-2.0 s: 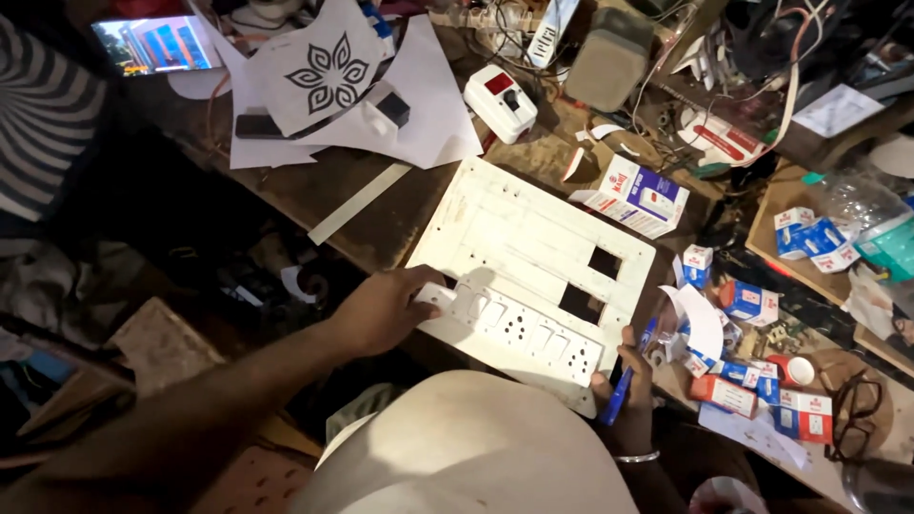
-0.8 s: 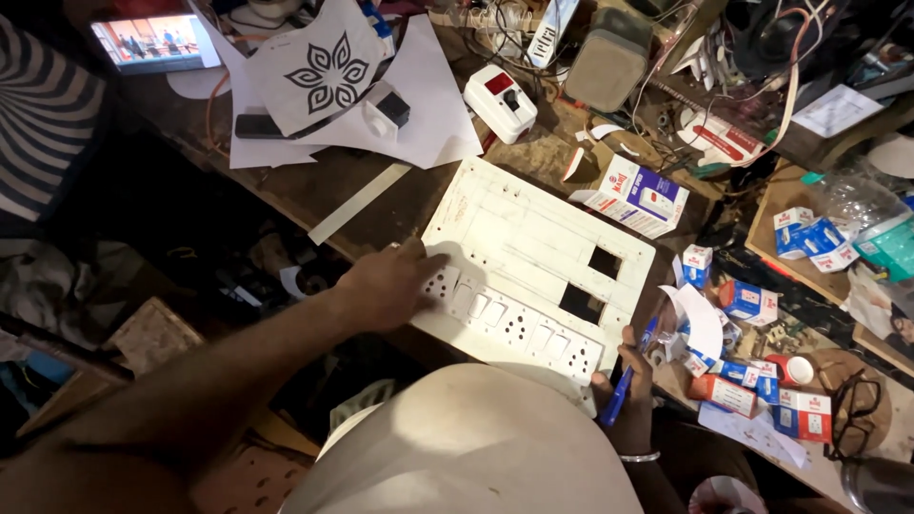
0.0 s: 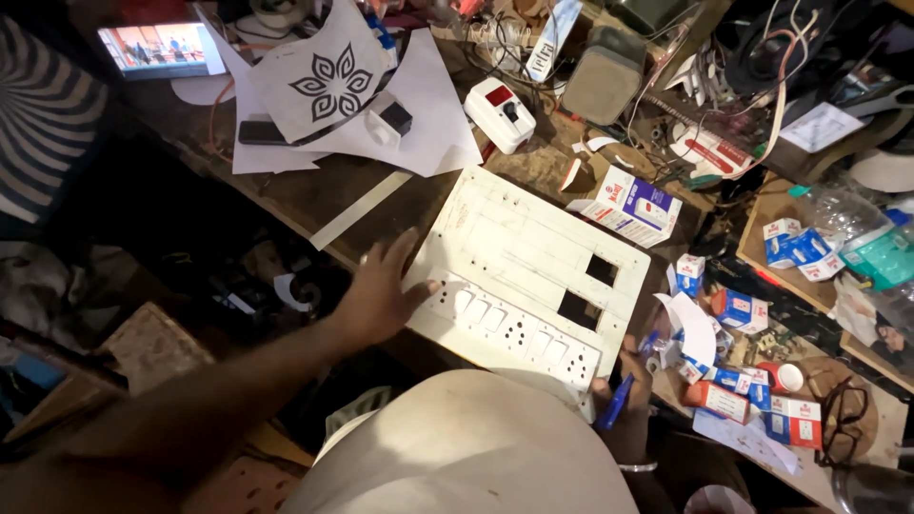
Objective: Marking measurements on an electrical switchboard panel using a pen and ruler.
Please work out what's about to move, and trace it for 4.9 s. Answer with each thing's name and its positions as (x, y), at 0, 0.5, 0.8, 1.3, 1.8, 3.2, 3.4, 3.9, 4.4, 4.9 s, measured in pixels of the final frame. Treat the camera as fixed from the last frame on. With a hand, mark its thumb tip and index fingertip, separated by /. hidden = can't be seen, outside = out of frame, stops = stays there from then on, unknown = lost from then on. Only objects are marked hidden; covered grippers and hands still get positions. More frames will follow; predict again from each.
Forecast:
white switchboard panel: (523, 290) (548, 296) (543, 299) (547, 298) (549, 301) (539, 291) (543, 293) (549, 286) stops
blue pen: (628, 383) (651, 392) (649, 395) (647, 400) (649, 401) (639, 400) (645, 404) (649, 405) (654, 381) (608, 360)
red pencil with black end: (483, 151) (483, 151) (483, 151) (483, 151) (462, 161) (508, 211) (549, 271) (559, 308) (558, 310) (551, 305)
red pencil with black end: hidden hidden hidden hidden (474, 169) (515, 206) (543, 261) (547, 284) (543, 360) (529, 356)
white socket module: (443, 294) (468, 299) stops
left hand: (433, 292)/(416, 231) (454, 294)/(448, 261) (442, 207)/(453, 189) (462, 181)/(469, 178) (458, 188)/(482, 169) (446, 231)/(456, 223) (489, 260)/(503, 249) (495, 273)/(514, 265) (488, 364)/(504, 334) (484, 346)/(494, 325)
right hand: (592, 381)/(600, 349) (626, 392)/(643, 366) (623, 389)/(635, 367) (624, 395)/(644, 376) (624, 394)/(645, 377) (612, 395)/(633, 375) (619, 393)/(642, 376) (620, 396)/(644, 378) (627, 376)/(651, 350) (568, 385)/(594, 337)

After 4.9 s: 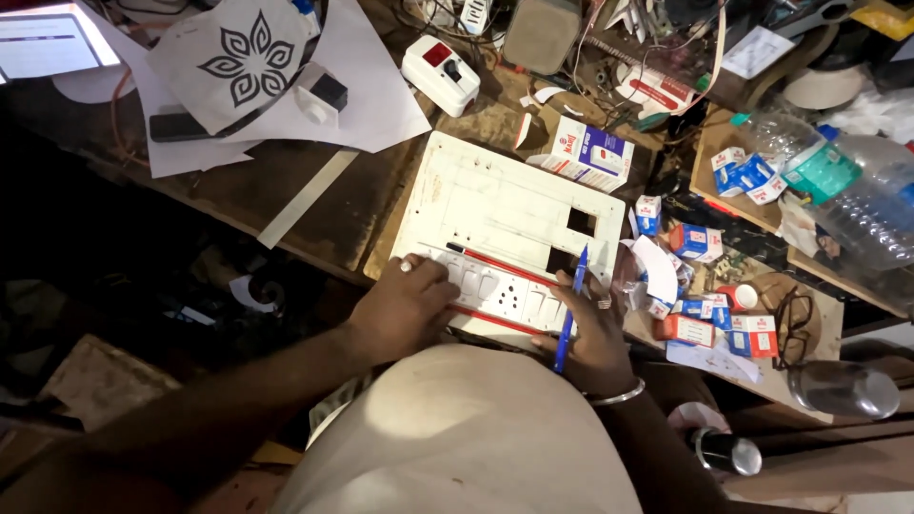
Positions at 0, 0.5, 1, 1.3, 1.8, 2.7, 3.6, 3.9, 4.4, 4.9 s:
blue pen: (571, 310) (565, 308) (572, 311) (582, 312) (638, 317) (607, 322) (575, 303) (574, 301) (654, 313) (664, 336)
left hand: (447, 319)/(454, 295) (461, 321)/(477, 242) (461, 320)/(474, 236) (461, 322)/(474, 234) (483, 335)/(510, 247) (507, 331)/(536, 268) (507, 334)/(524, 269) stops
right hand: (536, 341)/(555, 290) (532, 339)/(549, 288) (537, 341)/(556, 289) (542, 344)/(566, 288) (606, 316)/(622, 290) (575, 341)/(595, 293) (544, 329)/(563, 285) (539, 328)/(559, 284) (627, 310)/(645, 281) (636, 349)/(631, 342)

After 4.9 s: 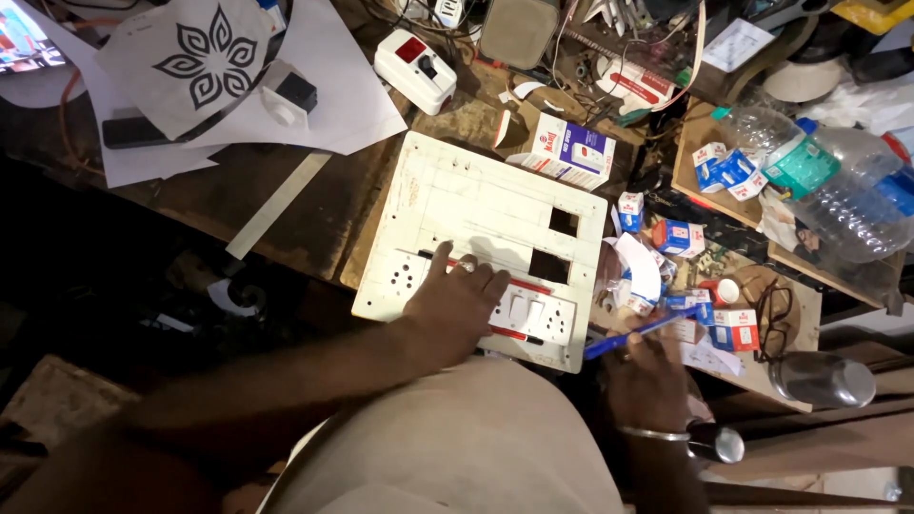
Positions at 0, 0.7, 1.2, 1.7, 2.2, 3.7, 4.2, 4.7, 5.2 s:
blue pen: (640, 331) (626, 346) (624, 343) (628, 343) (627, 254) (341, 255) (495, 165) (655, 283) (635, 299)
left hand: (485, 333)/(500, 268) (485, 314)/(501, 272) (483, 321)/(497, 274) (487, 316)/(491, 288) (491, 332)/(502, 303) (508, 289)/(538, 253) (493, 342)/(506, 304) (499, 332)/(551, 283) (494, 335)/(558, 309)
right hand: (613, 345)/(609, 338) (587, 365)/(590, 359) (590, 359)/(598, 338) (596, 360)/(601, 333) (621, 267)/(623, 261) (364, 267)/(339, 247) (499, 187)/(484, 152) (635, 285)/(636, 276) (613, 301)/(615, 296)

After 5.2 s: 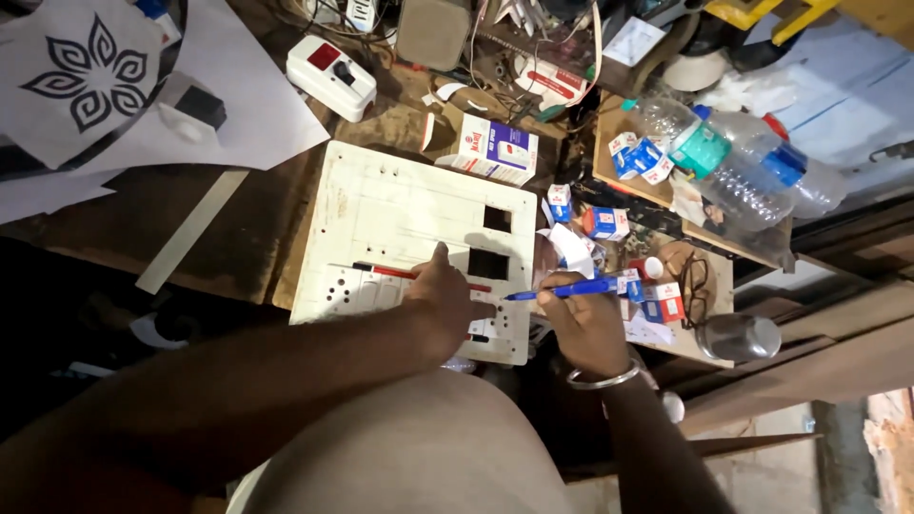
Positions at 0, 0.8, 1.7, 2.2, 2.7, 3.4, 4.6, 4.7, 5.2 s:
blue pen: (563, 290) (547, 287) (553, 338) (546, 339) (551, 340) (523, 333) (531, 291) (528, 290) (535, 288)
right hand: (543, 294)/(545, 288) (531, 293)/(533, 289) (534, 342)/(537, 332) (528, 342)/(530, 337) (529, 346)/(531, 337) (509, 340)/(508, 333) (514, 294)/(515, 290) stops

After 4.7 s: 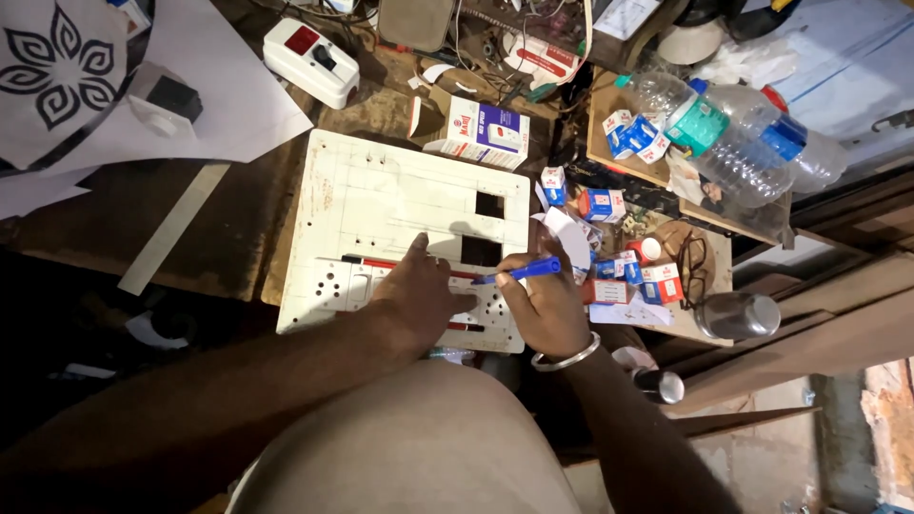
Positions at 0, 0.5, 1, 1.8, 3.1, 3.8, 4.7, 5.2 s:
blue pen: (517, 273) (524, 270) (503, 271) (491, 282) (485, 312) (508, 310) (468, 307) (456, 306)
left hand: (420, 334)/(471, 301) (418, 336)/(471, 300) (416, 349)/(461, 301) (416, 328)/(448, 299) (415, 333)/(448, 298) (413, 352)/(456, 289) (425, 330)/(430, 296) (430, 329)/(429, 292)
right hand: (500, 276)/(502, 270) (504, 276)/(505, 270) (486, 277)/(488, 270) (475, 287)/(479, 281) (469, 318)/(471, 316) (489, 316)/(487, 307) (452, 314)/(452, 307) (442, 316)/(443, 310)

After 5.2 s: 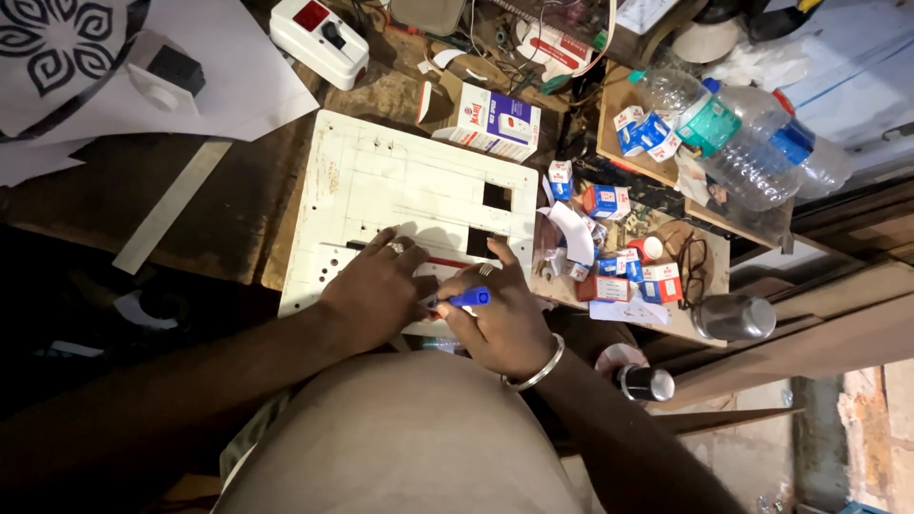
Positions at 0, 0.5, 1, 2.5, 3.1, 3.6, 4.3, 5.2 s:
white switchboard panel: (413, 228) (413, 228) (413, 228) (413, 228) (413, 228) (413, 228) (412, 234) (389, 236)
blue pen: (458, 300) (487, 304) (485, 254) (479, 278) (478, 279) (481, 278) (496, 276) (571, 348)
red pencil with black end: (418, 257) (419, 257) (417, 257) (418, 258) (422, 258) (427, 256) (426, 258) (392, 257)
red pencil with black end: (418, 313) (420, 312) (418, 313) (420, 315) (423, 314) (425, 311) (418, 313) (387, 311)
left hand: (429, 321)/(429, 283) (424, 320)/(431, 285) (424, 323)/(432, 286) (422, 324)/(432, 290) (426, 322)/(436, 254) (383, 314)/(391, 226) (309, 278)/(282, 223) (225, 205)/(218, 183)
right hand: (444, 310)/(445, 303) (463, 310)/(465, 304) (467, 259)/(469, 254) (460, 308)/(465, 267) (458, 326)/(465, 272) (460, 326)/(467, 271) (468, 326)/(482, 271) (546, 347)/(561, 314)

